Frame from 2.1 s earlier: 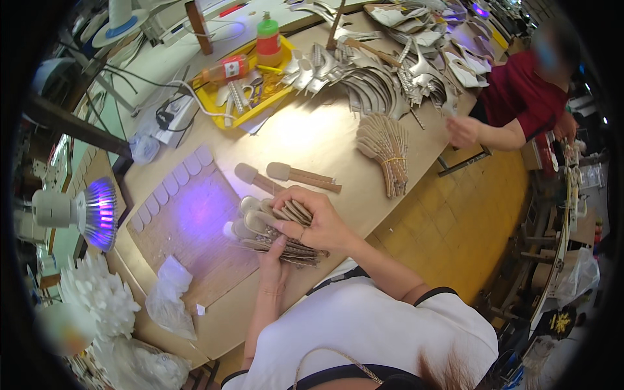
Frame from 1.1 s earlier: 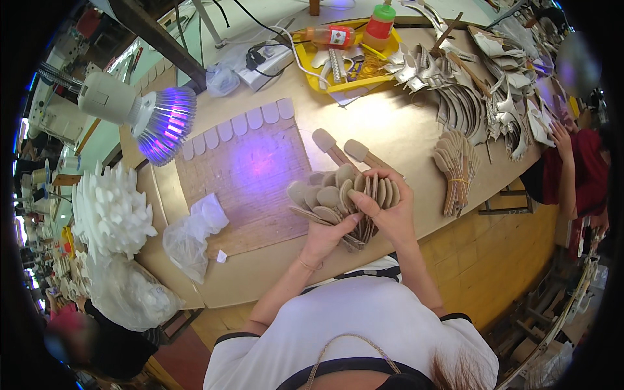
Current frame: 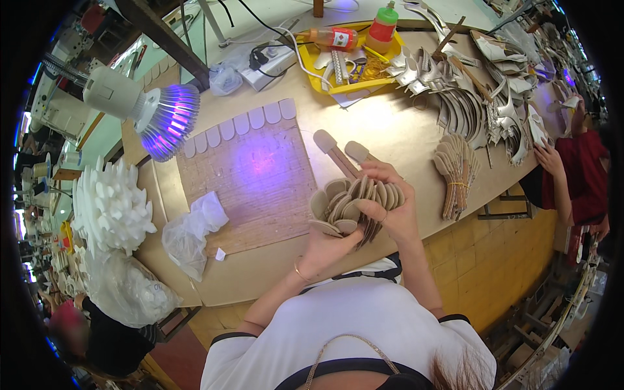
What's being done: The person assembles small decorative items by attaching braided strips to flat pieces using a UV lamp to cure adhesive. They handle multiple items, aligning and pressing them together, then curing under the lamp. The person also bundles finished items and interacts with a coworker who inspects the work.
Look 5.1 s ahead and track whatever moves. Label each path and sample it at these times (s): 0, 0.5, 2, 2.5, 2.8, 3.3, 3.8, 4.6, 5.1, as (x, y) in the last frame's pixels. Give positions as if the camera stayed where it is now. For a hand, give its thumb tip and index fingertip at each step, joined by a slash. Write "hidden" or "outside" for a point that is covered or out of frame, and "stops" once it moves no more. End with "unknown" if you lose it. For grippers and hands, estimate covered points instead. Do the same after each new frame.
large bundle of braided straps: (361, 205) (411, 206) (363, 196) (349, 190) (355, 192) (350, 194) (355, 198) (372, 200) (363, 201)
small bundle of braided straps: hidden (314, 207) (304, 209) (285, 204) (286, 198) (300, 212) (293, 209) (310, 205) (319, 208)
left hand: (364, 225)/(355, 204) (341, 211)/(337, 183) (339, 210)/(330, 203) (314, 204)/(307, 194) (314, 203)/(303, 199) (336, 222)/(324, 206) (324, 210)/(316, 195) (336, 207)/(325, 193) (348, 223)/(337, 204)
right hand: (358, 205)/(370, 172) (429, 181)/(429, 158) (356, 177)/(364, 155) (340, 164)/(342, 145) (335, 183)/(343, 154) (330, 191)/(335, 156) (341, 189)/(352, 156) (363, 188)/(368, 151) (346, 189)/(351, 160)

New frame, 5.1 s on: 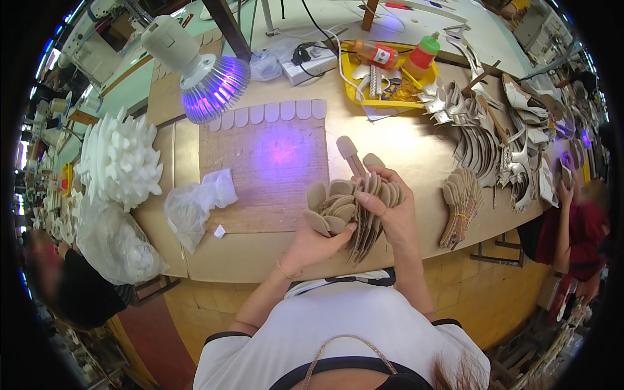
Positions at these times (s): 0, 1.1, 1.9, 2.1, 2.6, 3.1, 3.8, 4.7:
large bundle of braided straps: (372, 210) (405, 224) (337, 261) (337, 264) (339, 268) (333, 266) stops
small bundle of braided straps: (330, 207) (342, 209) stops
left hand: (353, 228)/(346, 208) (366, 239)/(324, 182) (350, 268)/(362, 249) (344, 261)/(356, 244) (354, 281)/(372, 261) (348, 281)/(362, 259) (353, 280)/(357, 252) (348, 281)/(356, 253)
right hand: (359, 195)/(369, 170) (408, 195)/(405, 173) (341, 232)/(326, 206) (324, 243)/(318, 232) (331, 254)/(327, 244) (359, 254)/(341, 224) (358, 259)/(359, 249) (343, 255)/(346, 225)

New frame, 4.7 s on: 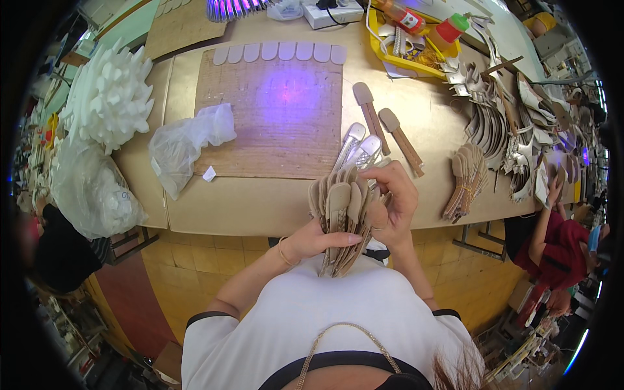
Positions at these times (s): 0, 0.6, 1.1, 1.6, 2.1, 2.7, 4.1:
large bundle of braided straps: (343, 216) (334, 223) (335, 225) (336, 225) (337, 224) (302, 196) (334, 188)
left hand: (352, 240)/(361, 211) (342, 227)/(353, 206) (344, 226)/(354, 213) (345, 227)/(356, 210) (343, 224)/(352, 215) (323, 191)/(328, 190) (356, 196)/(357, 178)
right hand: (361, 205)/(364, 173) (365, 206)/(374, 198) (354, 206)/(360, 183) (351, 208)/(367, 194) (359, 189)/(366, 185) (393, 176)/(401, 172) (354, 163)/(356, 122)

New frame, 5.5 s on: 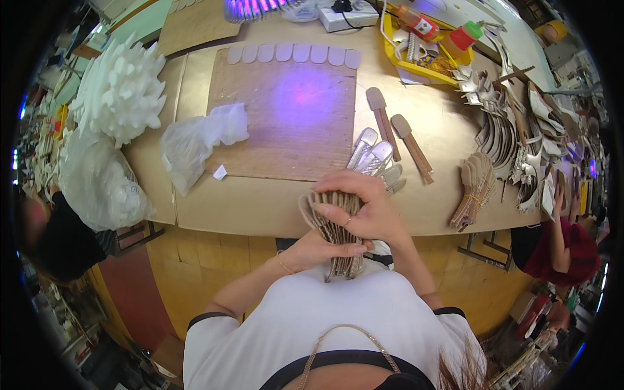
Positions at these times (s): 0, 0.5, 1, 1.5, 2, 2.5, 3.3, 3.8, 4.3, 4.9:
large bundle of braided straps: (339, 229) (299, 172) (309, 165) (293, 151) (302, 132) (287, 138) (320, 160) (294, 151) (297, 152) (309, 147)
small bundle of braided straps: (374, 161) (374, 161) (374, 161) (374, 161) (374, 161) (374, 161) (374, 161) (366, 181) (364, 190) hidden
tan strap with rounded tab: (383, 122) (383, 122) (383, 122) (383, 122) (384, 102) hidden hidden hidden hidden hidden
left hand: (360, 251)/(367, 229) (321, 180)/(324, 164) (332, 171)/(338, 159) (316, 159)/(314, 141) (329, 135)/(324, 118) (308, 143)/(305, 126) (334, 184)/(349, 162) (304, 160)/(314, 148) (306, 161)/(317, 150) (314, 153)/(330, 142)
right hand: (324, 208)/(321, 189) (411, 160)/(420, 155) (355, 181)/(353, 163) (358, 158)/(363, 139) (391, 121)/(394, 112) (339, 163)/(339, 137) (354, 150)/(356, 139) (364, 158)/(381, 134) (369, 173)/(376, 153) (440, 141)/(443, 124)

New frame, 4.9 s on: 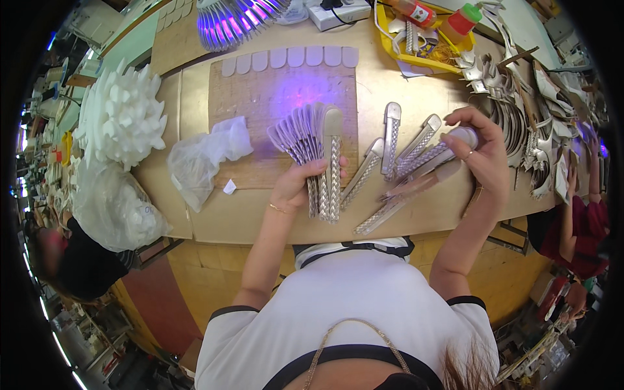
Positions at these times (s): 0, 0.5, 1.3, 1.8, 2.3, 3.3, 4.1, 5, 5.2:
large bundle of braided straps: (314, 154) (344, 166) (347, 197) (342, 188) (340, 189) (325, 184) (337, 208) (312, 168) (296, 161)
left hand: (320, 161)/(335, 146) (357, 173)/(368, 163) (355, 230)/(382, 197) (344, 219)/(368, 198) (346, 206)/(361, 187) (351, 208)/(354, 179) (348, 244)/(371, 214) (321, 182)/(336, 172) (309, 172)/(319, 167)
right hand: (447, 138)/(449, 120) (403, 157)/(398, 130) (380, 197)/(373, 156) (370, 188)/(376, 147) (375, 182)/(372, 157) (388, 176)/(383, 170) (367, 178)/(362, 157) (417, 121)/(429, 105) (422, 130)/(437, 118)

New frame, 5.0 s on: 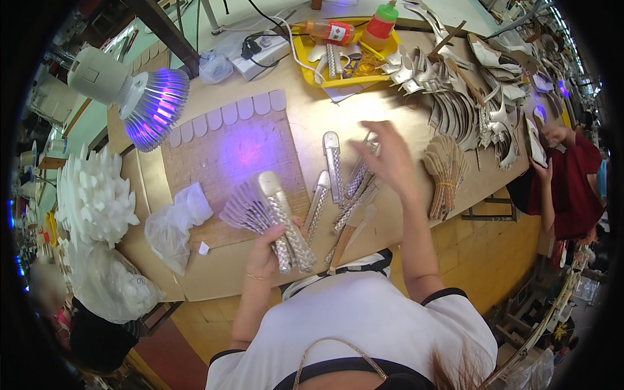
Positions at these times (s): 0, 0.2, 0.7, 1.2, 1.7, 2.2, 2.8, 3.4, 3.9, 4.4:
large bundle of braided straps: (268, 216) (254, 212) (254, 210) (250, 213) (287, 259) (286, 271) (239, 237) (245, 231) (253, 230) (252, 229)
silver braided strap: (363, 164) (361, 164) (335, 168) (290, 235) hidden hidden hidden hidden hidden hidden
silver braided strap: (333, 167) (333, 167) (329, 172) (262, 245) hidden hidden hidden hidden hidden hidden
silver braided strap: (317, 205) (317, 205) (317, 205) (317, 205) (317, 205) (317, 205) (315, 207) (354, 194) (356, 193) (353, 201)
left hand: (278, 228)/(292, 213) (267, 220)/(277, 212) (274, 222)/(275, 204) (273, 232)/(277, 204) (294, 303)/(330, 243) (298, 337)/(338, 301) (262, 268)/(270, 227) (260, 264)/(270, 222) (270, 263)/(280, 224) (269, 263)/(276, 223)
right hand: (354, 143)/(365, 122) (367, 147)/(380, 129) (332, 142)/(339, 134) (362, 210)/(351, 178) (304, 271)/(299, 239) (319, 313)/(315, 287) (317, 190)/(319, 165) (385, 166)/(390, 157) (371, 181)/(387, 167) (364, 198)/(378, 178)

